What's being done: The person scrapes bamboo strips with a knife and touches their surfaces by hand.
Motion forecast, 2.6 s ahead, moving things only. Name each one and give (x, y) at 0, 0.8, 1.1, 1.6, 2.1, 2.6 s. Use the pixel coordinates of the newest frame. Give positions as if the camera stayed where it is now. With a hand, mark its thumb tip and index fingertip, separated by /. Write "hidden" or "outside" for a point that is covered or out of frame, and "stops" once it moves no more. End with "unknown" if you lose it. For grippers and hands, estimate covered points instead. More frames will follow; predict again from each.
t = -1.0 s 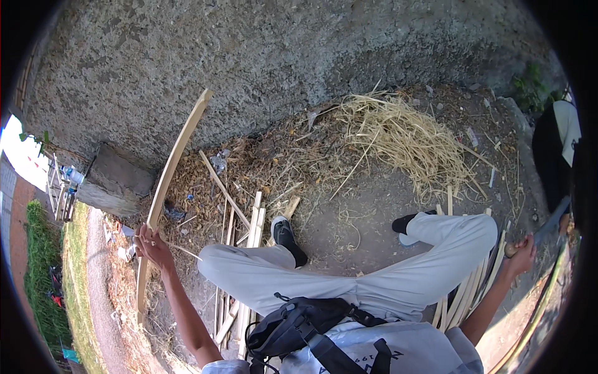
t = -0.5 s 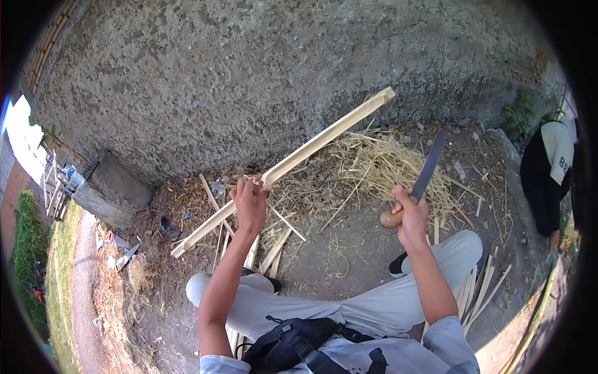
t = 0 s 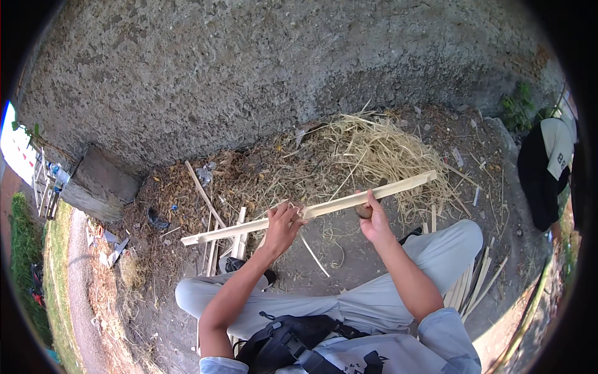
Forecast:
long wide bamboo strip: (308, 212) (347, 193) (341, 195) (339, 201) stops
knife with wooden handle: (370, 204) (398, 200) (401, 201) stops
thin bamboo sliver: (313, 255) (207, 246) hidden hidden hidden hidden
left hand: (302, 219)/(302, 206) (176, 211)/(180, 201) (196, 218)/(184, 216) (229, 214)/(221, 199) (241, 211)/(234, 204) (262, 210)/(262, 206)
right hand: (372, 187)/(371, 195) (413, 177)/(410, 181) (417, 180)/(413, 184) stops

